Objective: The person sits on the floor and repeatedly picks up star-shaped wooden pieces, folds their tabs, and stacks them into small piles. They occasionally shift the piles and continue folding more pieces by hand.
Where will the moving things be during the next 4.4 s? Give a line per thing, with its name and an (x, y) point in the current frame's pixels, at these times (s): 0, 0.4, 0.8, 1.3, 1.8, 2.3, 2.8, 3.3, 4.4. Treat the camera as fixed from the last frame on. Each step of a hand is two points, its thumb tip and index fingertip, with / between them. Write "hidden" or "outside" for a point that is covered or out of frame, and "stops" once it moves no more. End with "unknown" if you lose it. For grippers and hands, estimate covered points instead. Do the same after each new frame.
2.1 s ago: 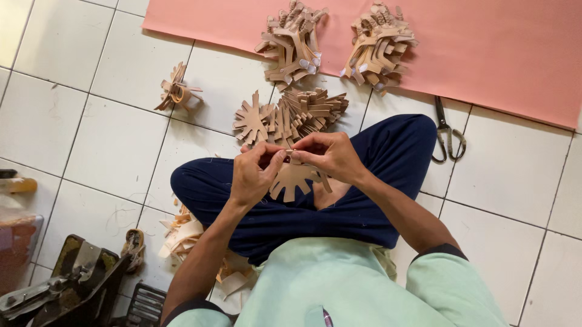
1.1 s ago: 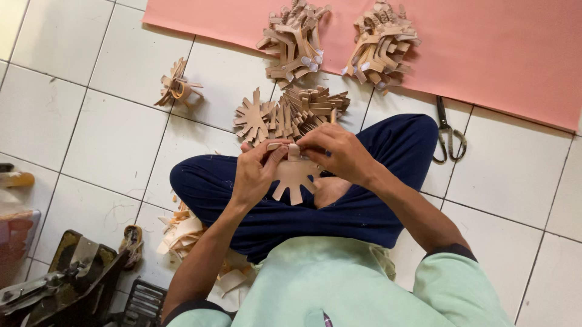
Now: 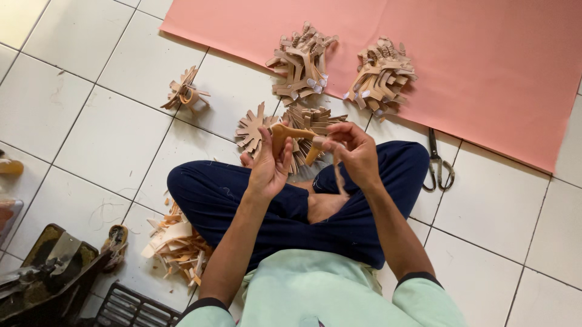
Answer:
tan star-shaped cutout with strap: (323, 156) (309, 164) (298, 152) (287, 136) (170, 61) (186, 84) stops
tan branched strap with white patch: hidden hidden hidden hidden hidden hidden hidden (306, 64) (295, 163)
left hand: (261, 131)/(286, 123) (299, 154)/(291, 130) (295, 157)/(283, 136) (291, 158)/(287, 150) (175, 72)/(177, 71) (189, 86)/(177, 93) (274, 64)/(264, 49) (309, 54)/(306, 54) (297, 157)/(293, 145)
right hand: (327, 144)/(329, 132) (314, 153)/(316, 147) (308, 152)/(317, 148) (297, 153)/(294, 135) (304, 171)/(304, 160) (300, 175)/(302, 168) (294, 178)/(295, 170) (309, 152)/(307, 146) (304, 166)/(305, 152)

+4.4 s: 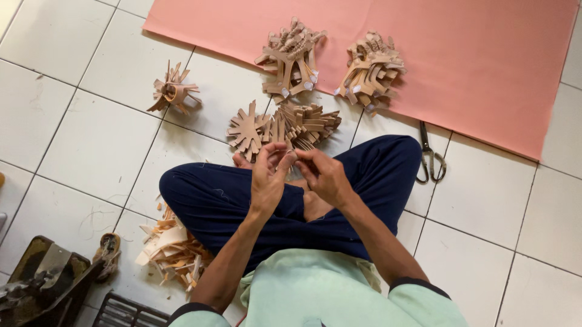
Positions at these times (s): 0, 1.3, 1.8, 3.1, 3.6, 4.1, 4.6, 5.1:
tan star-shaped cutout: (247, 130) (235, 120) (223, 123) (295, 176) (305, 178) (304, 179) (299, 187) (304, 178)
tan branched strap with white patch: (289, 162) (324, 190) (327, 193) hidden (338, 190) (342, 177) (347, 164) (352, 151)
left hand: (292, 156)/(286, 144) (249, 119)/(245, 113) (244, 120)/(238, 112) (285, 164)/(300, 151) (297, 161)/(295, 153) (300, 162)/(301, 155) (292, 171)/(295, 163) (302, 162)/(305, 147)
right hand: (298, 164)/(299, 151) (317, 165)/(313, 161) (319, 163)/(315, 160) (303, 165)/(299, 158) (308, 159)/(304, 159) (308, 160)/(309, 158) (301, 174)/(306, 162) (308, 169)/(309, 158)

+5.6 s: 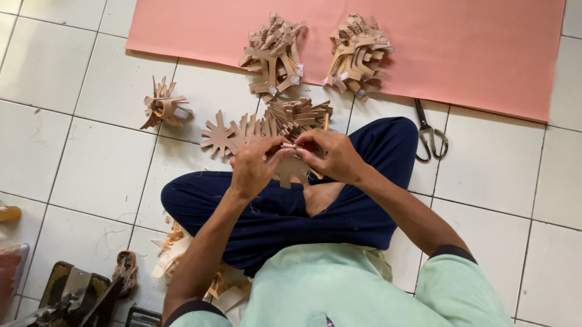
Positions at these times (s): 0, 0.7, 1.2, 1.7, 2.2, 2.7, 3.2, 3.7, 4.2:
tan star-shaped cutout: (290, 169) (291, 175) (294, 179) (300, 181) (291, 170) (290, 180) (308, 195) (316, 173) (303, 179)
tan branched strap with white patch: (320, 150) hidden hidden hidden hidden hidden (302, 152) (288, 141) (291, 158)
left hand: (290, 153)/(289, 142) (284, 156)/(284, 142) (284, 157)/(282, 151) (287, 163)/(280, 157) (281, 155)/(276, 146) (283, 158)/(276, 154) (303, 171)/(303, 154) (263, 142)/(272, 129) (292, 164)/(282, 135)
right hand: (300, 154)/(299, 141) (296, 160)/(297, 146) (295, 167)/(288, 148) (293, 163)/(289, 155) (296, 166)/(292, 148) (292, 166)/(290, 153) (305, 154)/(300, 156) (307, 148)/(307, 140) (300, 156)/(302, 151)

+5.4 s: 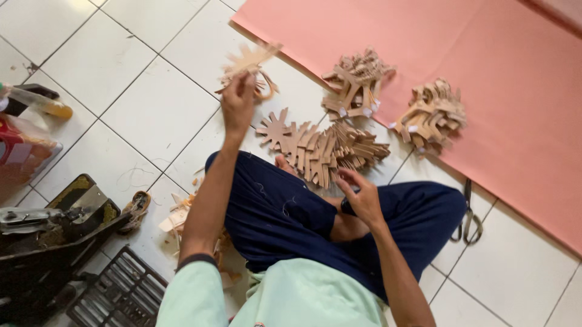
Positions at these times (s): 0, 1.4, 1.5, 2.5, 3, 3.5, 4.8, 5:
tan star-shaped cutout: (249, 61) (240, 75) stops
tan branched strap with white patch: hidden hidden hidden (353, 85) (337, 116) (302, 157) (359, 113) (374, 133)
left hand: (251, 77)/(255, 78) (249, 86)/(246, 73) (250, 91)/(245, 74) (281, 118)/(279, 114) (328, 107)/(322, 92) (291, 115)/(299, 117) (336, 110)/(334, 105) (340, 125)/(338, 119)
right hand: (338, 181)/(341, 168) (315, 194)/(315, 186) (315, 195)/(315, 187) (349, 80)/(363, 70) (332, 141)/(331, 124) (361, 106)/(358, 115) (342, 123)/(348, 102) (346, 139)/(351, 118)

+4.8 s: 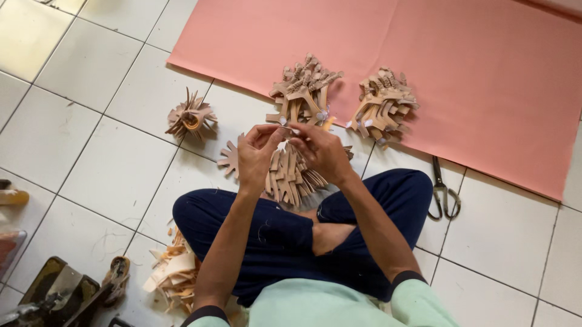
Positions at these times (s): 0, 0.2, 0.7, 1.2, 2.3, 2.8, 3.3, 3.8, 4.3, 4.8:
tan branched strap with white patch: (305, 129) (321, 147) (295, 176) (287, 203) (336, 205) (335, 207) (334, 206) (334, 206) (328, 209) (318, 210)
tan star-shaped cutout: (233, 160) (233, 160) (233, 160) (233, 160) (224, 163) (243, 162) (201, 169) (205, 171) stops
left hand: (281, 133)/(279, 126) (287, 147)/(285, 141) (291, 181)/(290, 163) (284, 202)/(284, 194) (239, 152)/(234, 149) (255, 157)/(254, 148) (231, 155)/(221, 142) (230, 140)/(226, 140) (265, 156)/(264, 147) (267, 160)/(263, 150)
right hand: (291, 143)/(290, 121) (296, 160)/(294, 139) (298, 184)/(297, 170) (294, 206)/(290, 196) (338, 170)/(332, 171) (333, 173)/(327, 174) (331, 173)/(326, 174) (329, 173)/(325, 175) (318, 175)/(314, 177) (312, 174)/(307, 177)

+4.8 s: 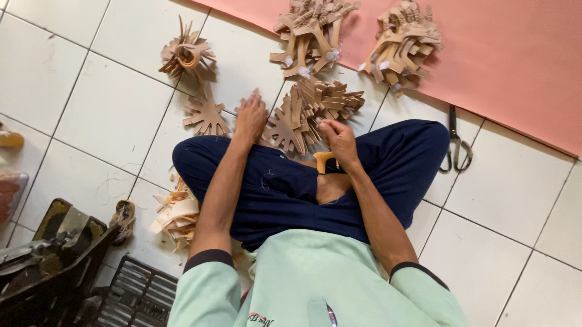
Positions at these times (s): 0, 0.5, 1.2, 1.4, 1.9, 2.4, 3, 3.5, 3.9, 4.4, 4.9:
tan branched strap with white patch: (324, 159) (314, 143) (334, 175) (339, 174) (351, 170) (342, 170) (331, 170) (321, 162) (313, 155) (303, 146) (299, 120)
tan star-shaped cutout: (252, 116) (270, 120) (312, 165) (310, 158) (314, 171) (310, 166) (305, 174) (313, 175) (314, 181) (307, 181) (331, 162)
left hand: (270, 106)/(266, 94) (266, 106)/(265, 93) (302, 141)/(308, 132) (305, 132)/(300, 121) (305, 134)/(306, 128) (308, 129)/(302, 109) (306, 148)/(307, 136) (301, 141)/(303, 135) (299, 144)/(300, 139) (310, 164)/(316, 118) (272, 115)/(295, 113)
right hand: (320, 121)/(314, 124) (307, 102)/(304, 102) (314, 138)/(309, 144) (314, 131)/(315, 127) (316, 134)/(312, 132) (318, 135)/(317, 128) (314, 151)/(319, 135) (310, 148)/(306, 134) (313, 153)/(311, 143) (320, 162)/(312, 145) (337, 135)/(340, 127)

